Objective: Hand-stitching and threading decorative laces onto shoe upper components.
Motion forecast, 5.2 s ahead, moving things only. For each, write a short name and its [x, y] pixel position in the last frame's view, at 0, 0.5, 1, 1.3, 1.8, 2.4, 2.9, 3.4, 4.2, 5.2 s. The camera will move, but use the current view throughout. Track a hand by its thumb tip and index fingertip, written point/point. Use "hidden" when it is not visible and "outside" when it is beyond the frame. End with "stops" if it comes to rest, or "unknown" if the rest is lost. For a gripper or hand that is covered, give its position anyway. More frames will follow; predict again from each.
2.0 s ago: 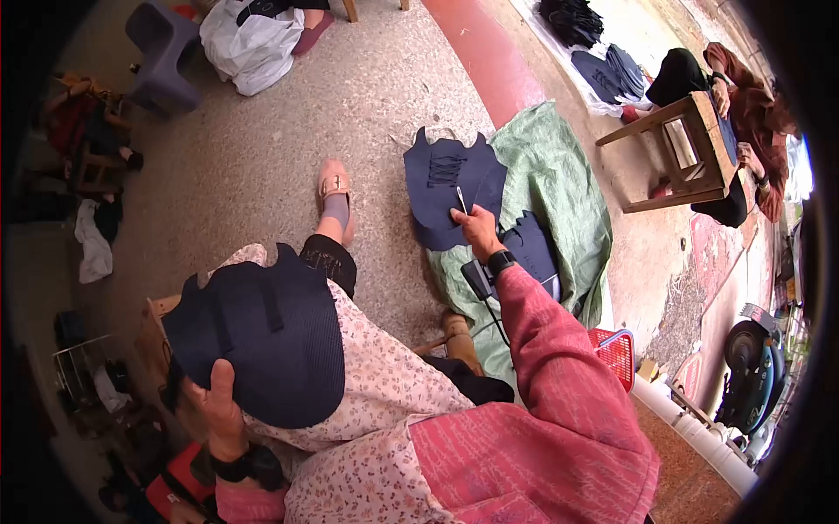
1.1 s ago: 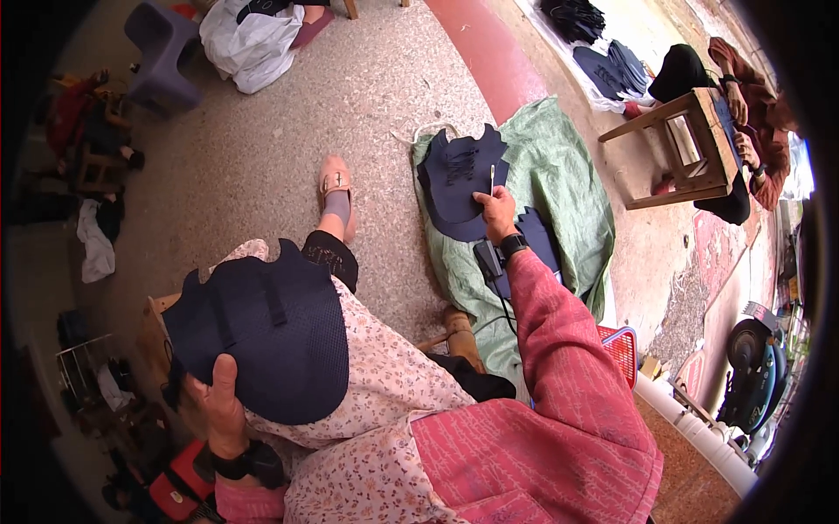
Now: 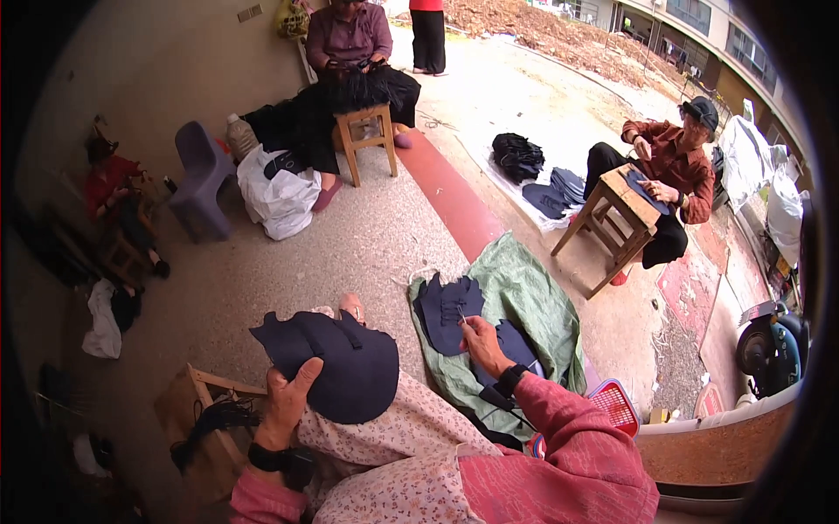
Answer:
navy shoe upper without laces: [333, 363] [399, 307] [460, 275] [436, 254] [389, 273] [316, 317] [370, 309] [385, 307] [390, 307] [431, 319]
metal lacing needle: [464, 320] [440, 245] [531, 250] [560, 284] [653, 428] [368, 344] [425, 343] [443, 342] [442, 340] [356, 233]
left hand: [317, 363]/[312, 344] [379, 307]/[382, 302] [453, 320]/[452, 280] [405, 348]/[407, 347] [392, 363]/[398, 356] [355, 381]/[348, 359] [402, 379]/[399, 356] [403, 379]/[405, 359] [406, 384]/[409, 367] [455, 274]/[469, 247]
right hand: [462, 323]/[460, 325] [451, 267]/[448, 264] [538, 273]/[537, 275] [727, 477]/[677, 486] [579, 450]/[515, 467] [386, 340]/[376, 332] [447, 341]/[436, 333] [453, 341]/[442, 334] [453, 339]/[443, 329] [372, 239]/[378, 223]

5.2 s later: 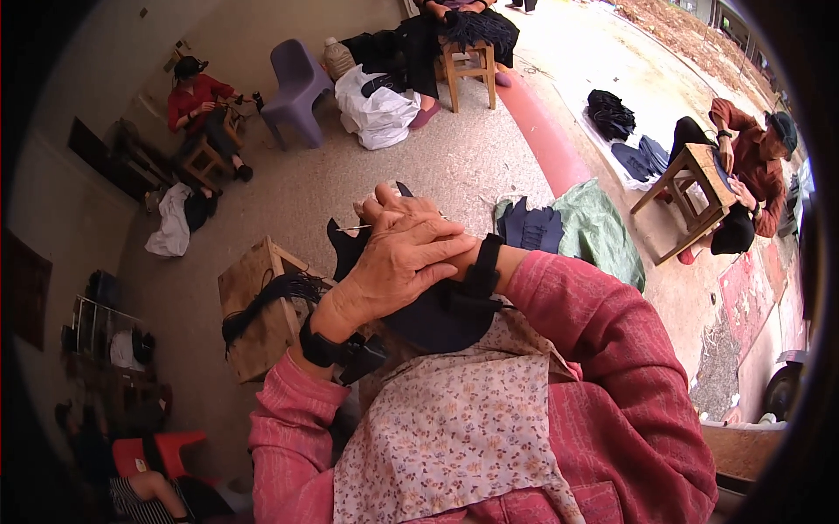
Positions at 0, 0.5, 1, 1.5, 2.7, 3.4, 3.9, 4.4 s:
navy shoe upper without laces: [430, 314] [539, 307] [441, 341] [418, 351] [421, 324] [412, 313] [413, 318] [413, 330]
metal lacing needle: [354, 228] [547, 234] [406, 256] [378, 268] [449, 253] [448, 277] [450, 295] [443, 305]
left hand: [454, 269]/[468, 242] [621, 321]/[634, 308] [507, 316]/[523, 304] [475, 314]/[486, 306] [390, 291]/[406, 269] [352, 278]/[349, 256] [369, 271]/[376, 264] [366, 272]/[367, 271]
right hand: [370, 234]/[376, 218] [558, 250]/[560, 240] [420, 268]/[421, 257] [399, 290]/[396, 272] [459, 270]/[449, 271] [450, 292]/[439, 284] [443, 313]/[429, 304] [433, 328]/[422, 322]

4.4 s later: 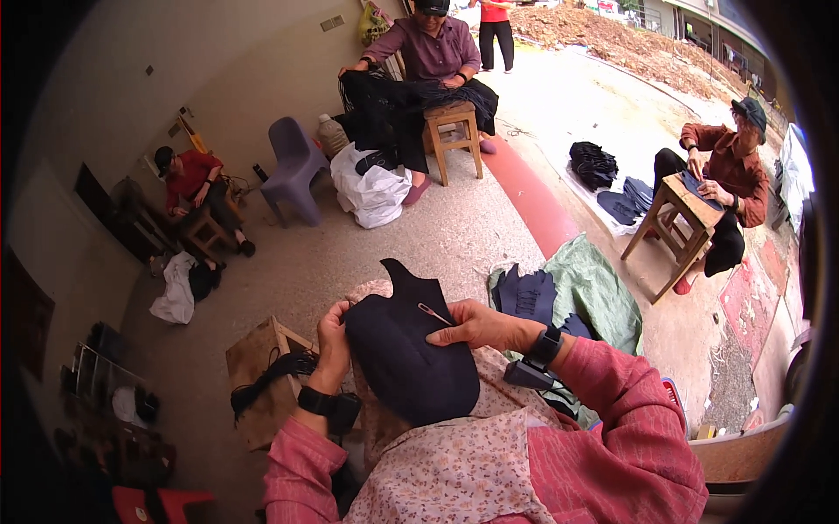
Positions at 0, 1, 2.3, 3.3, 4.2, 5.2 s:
navy shoe upper without laces: [410, 351] [571, 316] [561, 348] stops
metal lacing needle: [435, 314] [596, 299] hidden hidden hidden hidden
thick bundle of black laces: [374, 105] [374, 105] [374, 105] [374, 105] [395, 115] [410, 125]
left hand: [358, 309]/[360, 306] [349, 437]/[355, 431] [148, 264]/[151, 264] [287, 398]/[292, 402] [296, 386]/[302, 391] [297, 389]/[303, 395]
right hand: [433, 341]/[423, 337] [583, 310]/[582, 314] [526, 77]/[528, 83] [402, 121]/[419, 88] [426, 111]/[435, 103] [446, 132]/[446, 127]

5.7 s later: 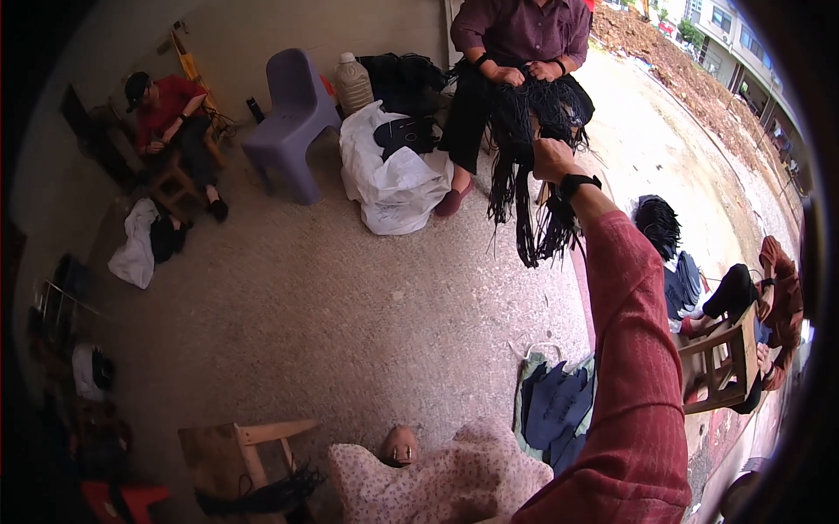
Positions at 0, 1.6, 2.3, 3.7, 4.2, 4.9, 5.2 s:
thick bundle of black laces: [531, 183] [511, 249] [520, 227] [547, 208] [537, 194] [530, 184] [532, 244]
left hand: outside [291, 509]/[296, 501] [304, 510]/[309, 503] [327, 499]/[331, 491] [324, 503]/[329, 496] [323, 507]/[327, 501] [320, 517]/[325, 510]
right hand: [541, 170]/[540, 163] [530, 238]/[529, 233] [546, 209]/[546, 203] [560, 199]/[556, 188] [554, 183]/[556, 178] [548, 168]/[549, 160] [534, 259]/[538, 254]

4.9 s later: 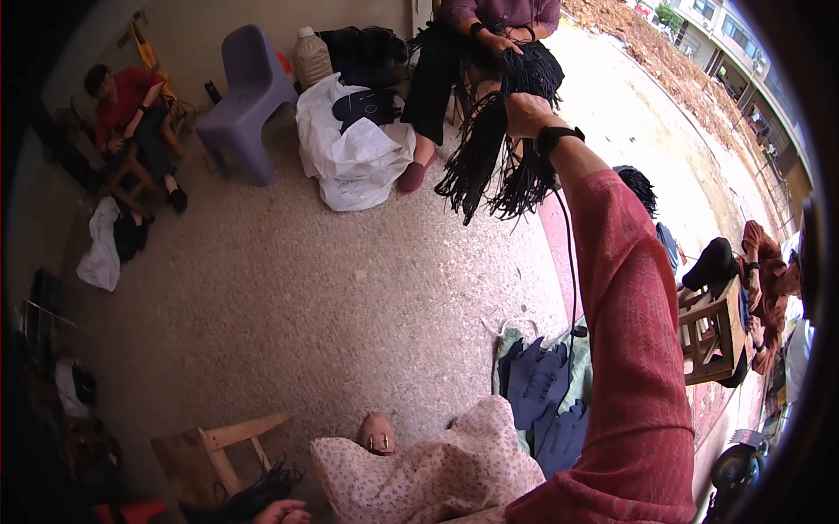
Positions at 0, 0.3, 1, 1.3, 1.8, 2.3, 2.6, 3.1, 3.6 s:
thick bundle of black laces: [493, 141] [497, 208] [474, 141] [487, 169] [507, 261] [509, 278] [504, 309] [487, 428] [456, 513]
left hand: [297, 513]/[302, 505] [297, 523]/[301, 514] [297, 436]/[296, 418] [407, 304]/[417, 238] [503, 254]/[528, 221] [500, 276]/[503, 259] [493, 320]/[497, 304] [474, 446]/[473, 427] outside/[431, 506]
right hand: [512, 126]/[514, 118] [501, 224]/[505, 219] [492, 143]/[497, 137] [502, 187]/[505, 178] [517, 259]/[523, 247] [516, 285]/[517, 273] [507, 331]/[511, 316] [488, 448]/[485, 428] outside/[459, 518]

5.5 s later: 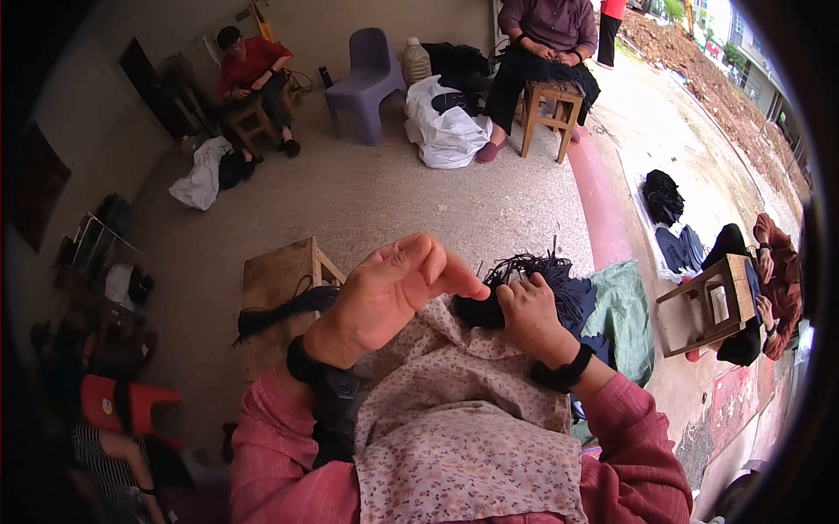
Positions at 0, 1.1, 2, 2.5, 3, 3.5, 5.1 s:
thick bundle of black laces: [518, 295] [599, 212] [645, 259] [646, 255] [594, 252] [589, 247] [571, 282]
left hand: [417, 229]/[431, 279] [467, 353]/[468, 344] [627, 267]/[636, 197] [512, 230]/[520, 197] [587, 343]/[590, 308] [607, 315]/[582, 289] [566, 233]/[545, 239]
right hand: [495, 322]/[507, 303] [614, 226]/[613, 219] [641, 271]/[641, 263] [656, 270]/[654, 271] [631, 231]/[631, 235] [483, 192]/[483, 193] [507, 207]/[510, 204]

